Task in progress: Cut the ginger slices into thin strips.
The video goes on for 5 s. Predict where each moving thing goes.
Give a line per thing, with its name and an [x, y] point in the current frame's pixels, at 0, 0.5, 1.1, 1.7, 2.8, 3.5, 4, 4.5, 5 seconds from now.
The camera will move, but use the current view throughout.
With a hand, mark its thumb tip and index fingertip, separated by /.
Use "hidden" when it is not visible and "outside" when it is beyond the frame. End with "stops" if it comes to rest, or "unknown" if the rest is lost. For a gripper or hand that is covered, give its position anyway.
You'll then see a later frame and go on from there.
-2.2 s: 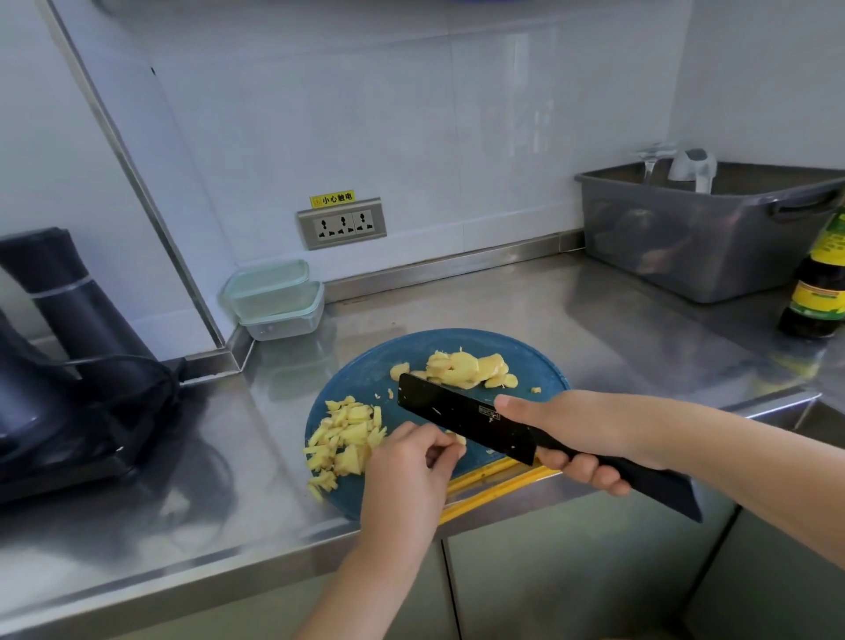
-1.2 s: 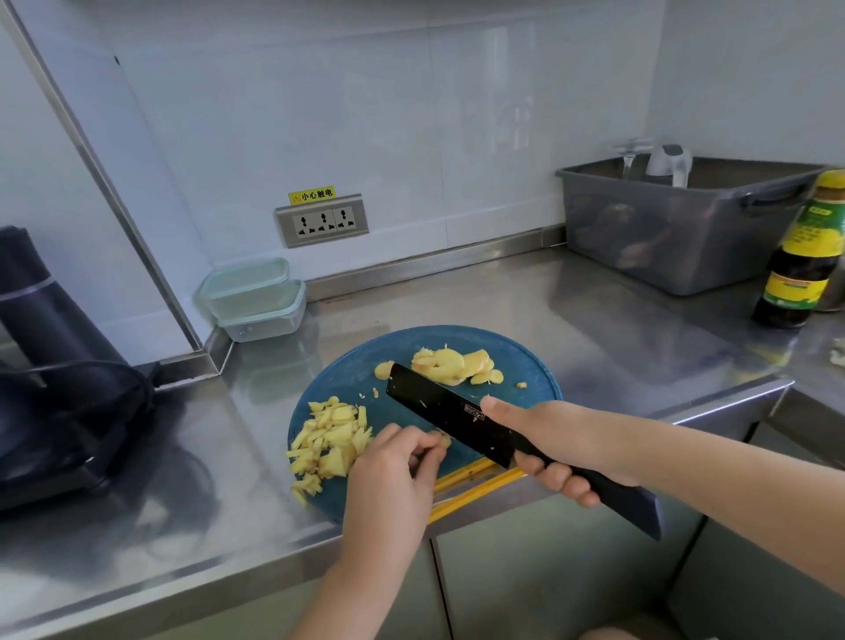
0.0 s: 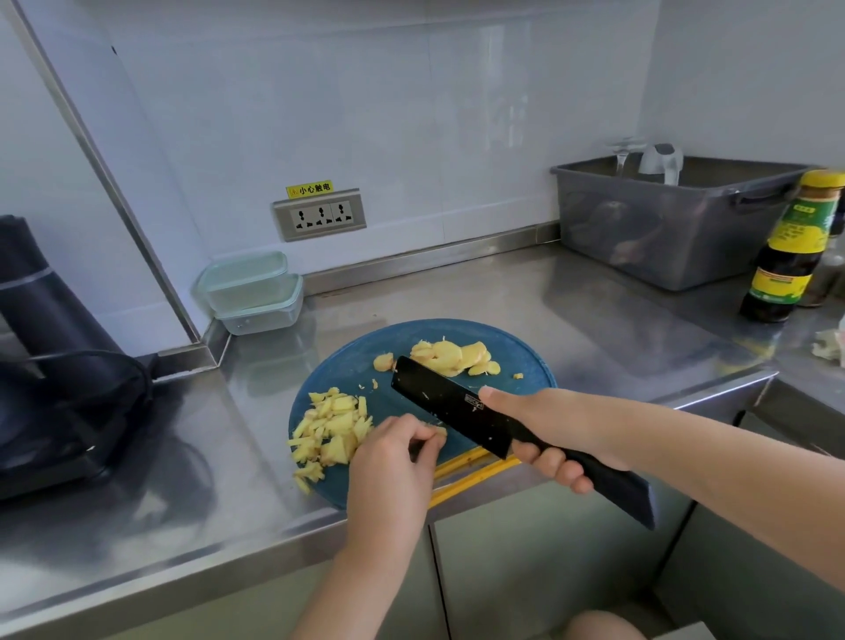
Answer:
black kitchen knife: [502, 431] [504, 434] [495, 450] [495, 420] [483, 447] [477, 451] [471, 440] [482, 445] [484, 445]
right hand: [472, 395]/[532, 450] [468, 392]/[537, 448] [460, 409]/[521, 464] [466, 381]/[523, 440] [450, 409]/[508, 463] [445, 425]/[510, 489] [445, 400]/[491, 463] [449, 401]/[511, 468] [452, 412]/[509, 475]

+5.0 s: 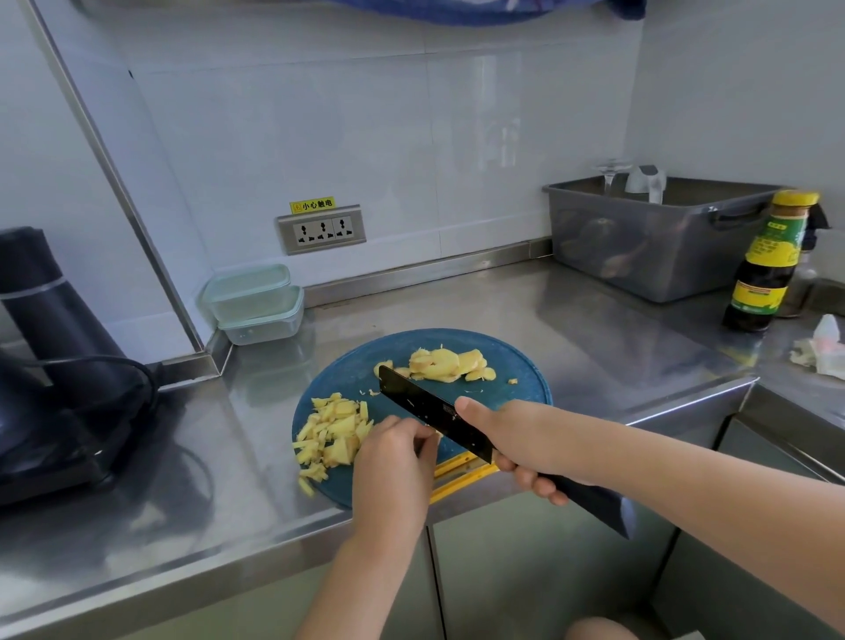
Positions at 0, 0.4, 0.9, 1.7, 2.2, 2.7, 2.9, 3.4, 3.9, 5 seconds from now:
black kitchen knife: [483, 445] [482, 444] [481, 440] [481, 436] [475, 439] [500, 382] [515, 390] [546, 376] [481, 389] [531, 330]
left hand: [434, 434]/[438, 435] [434, 441]/[438, 441] [432, 446]/[435, 449] [435, 444]/[438, 447] [435, 437]/[439, 442] [428, 427]/[435, 436] [427, 414]/[434, 406] [448, 411]/[459, 402] [428, 409]/[441, 327] [434, 415]/[424, 413]
right hand: [452, 414]/[508, 472] [447, 406]/[504, 468] [446, 406]/[509, 464] [472, 406]/[487, 438] [448, 415]/[509, 458] [477, 347]/[527, 404] [492, 360]/[544, 408] [522, 343]/[573, 396] [478, 391]/[500, 390] [526, 336]/[560, 358]

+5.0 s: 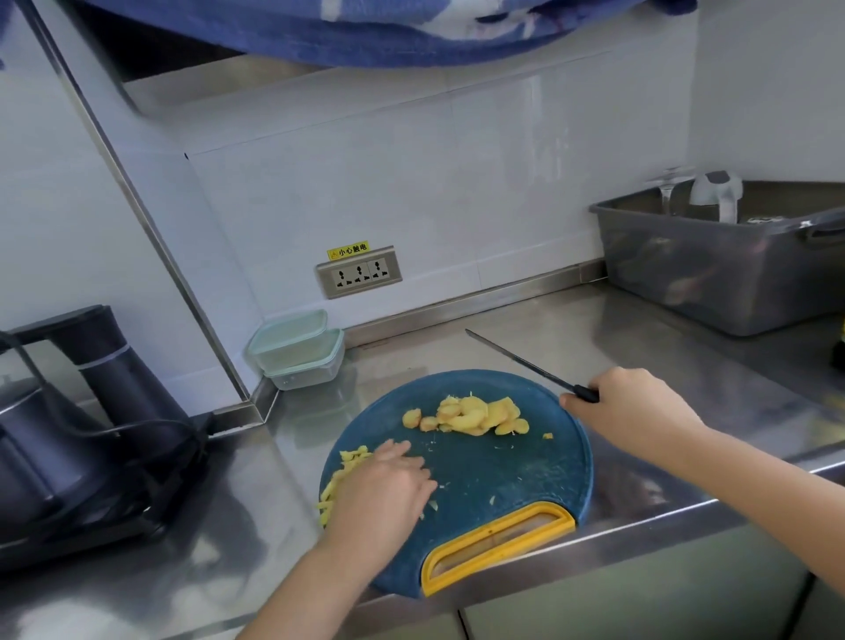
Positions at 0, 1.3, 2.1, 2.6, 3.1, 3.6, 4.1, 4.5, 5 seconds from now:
black kitchen knife: [565, 384] [550, 396] stops
small stack of round ginger slices: [412, 418] [432, 445] [429, 448] [428, 439] [439, 445] stops
left hand: [454, 483]/[447, 477] [430, 438]/[435, 433] [433, 429]/[425, 416] [446, 438]/[438, 422] [435, 394]/[432, 391] [435, 409]/[431, 430] [434, 440]/[439, 437] [451, 432]/[446, 410] [445, 436]/[460, 417]
right hand: [560, 391]/[601, 418] [546, 390]/[562, 398] stops

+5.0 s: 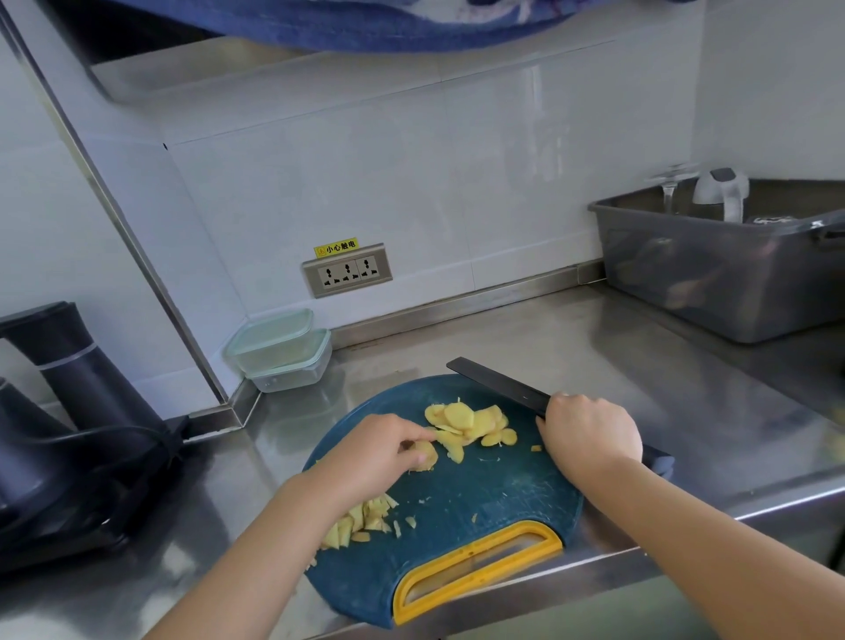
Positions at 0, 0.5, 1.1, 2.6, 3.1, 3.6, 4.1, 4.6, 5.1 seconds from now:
black kitchen knife: [540, 402] [539, 403] [539, 403] [544, 525] [552, 509] [549, 514] [541, 510] [548, 506] [506, 514]
small stack of round ginger slices: [424, 455] [456, 496] [461, 492] [463, 497] [467, 497] [467, 502] stops
left hand: [429, 447]/[446, 426] [462, 481]/[457, 459] [491, 487]/[490, 451] [475, 510]/[473, 500] [476, 514]/[475, 511] [474, 521]/[473, 507] [476, 522]/[472, 511] [477, 528]/[470, 515] [471, 530]/[467, 520]
right hand: [544, 397]/[556, 406] [548, 398]/[557, 408] [547, 401]/[556, 410] [512, 491]/[583, 559] [516, 464]/[594, 529] [511, 472]/[592, 533] [510, 462]/[582, 530] [515, 461]/[598, 524] [479, 477]/[550, 540]

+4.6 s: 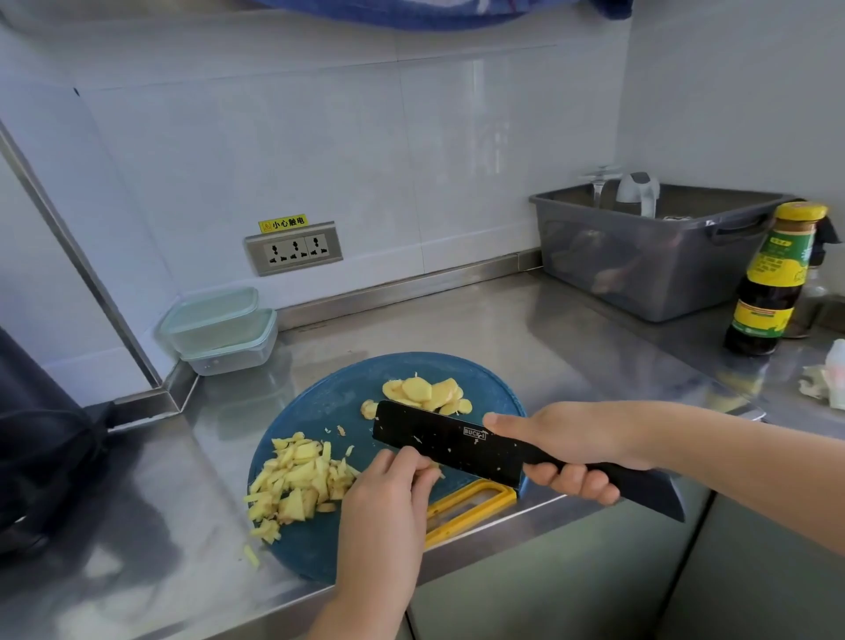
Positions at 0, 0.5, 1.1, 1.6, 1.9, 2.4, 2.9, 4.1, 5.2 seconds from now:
black kitchen knife: [508, 458] [468, 471] [511, 461] [509, 467] [489, 474] [516, 459] [515, 460] [508, 476] [480, 476]
right hand: [479, 422]/[551, 468] [442, 440]/[508, 490] [484, 420]/[556, 471] [479, 428]/[551, 478] [453, 436]/[520, 480] [487, 417]/[557, 472] [481, 420]/[557, 472] [474, 433]/[547, 487] [447, 437]/[514, 483]

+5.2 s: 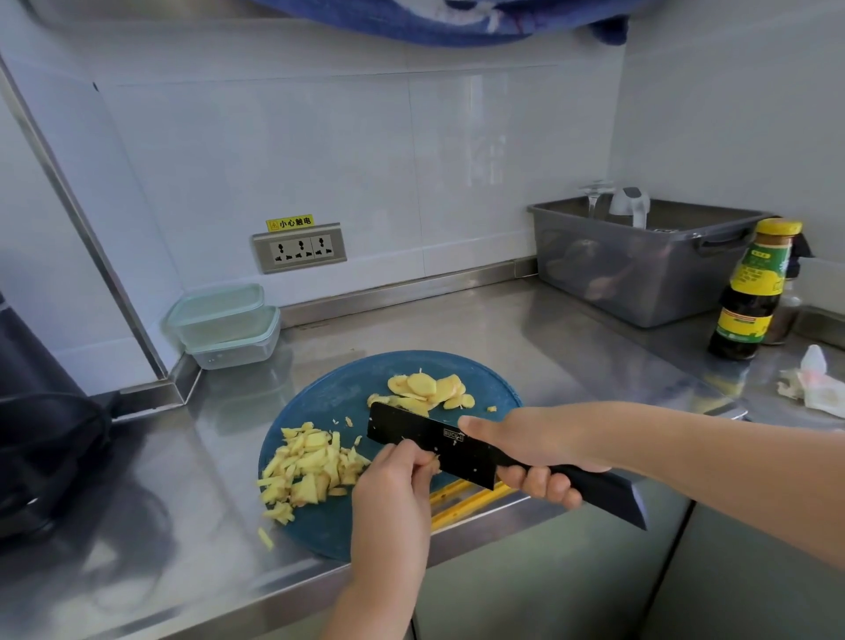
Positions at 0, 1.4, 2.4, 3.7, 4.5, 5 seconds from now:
black kitchen knife: [488, 461] [492, 462] [486, 462] [510, 403] [483, 399] [461, 409]
small stack of round ginger slices: [432, 462] [429, 464] hidden [446, 451] [362, 449] hidden
left hand: [433, 474]/[437, 471] [428, 476]/[435, 469] [429, 479]/[435, 470] [401, 457]/[405, 424] [349, 417]/[363, 395] [394, 450]/[403, 375]
right hand: [456, 426]/[521, 466] [469, 420]/[531, 477] [461, 420]/[518, 474] [489, 365]/[537, 422] [474, 402]/[536, 434] [448, 419]/[476, 401]

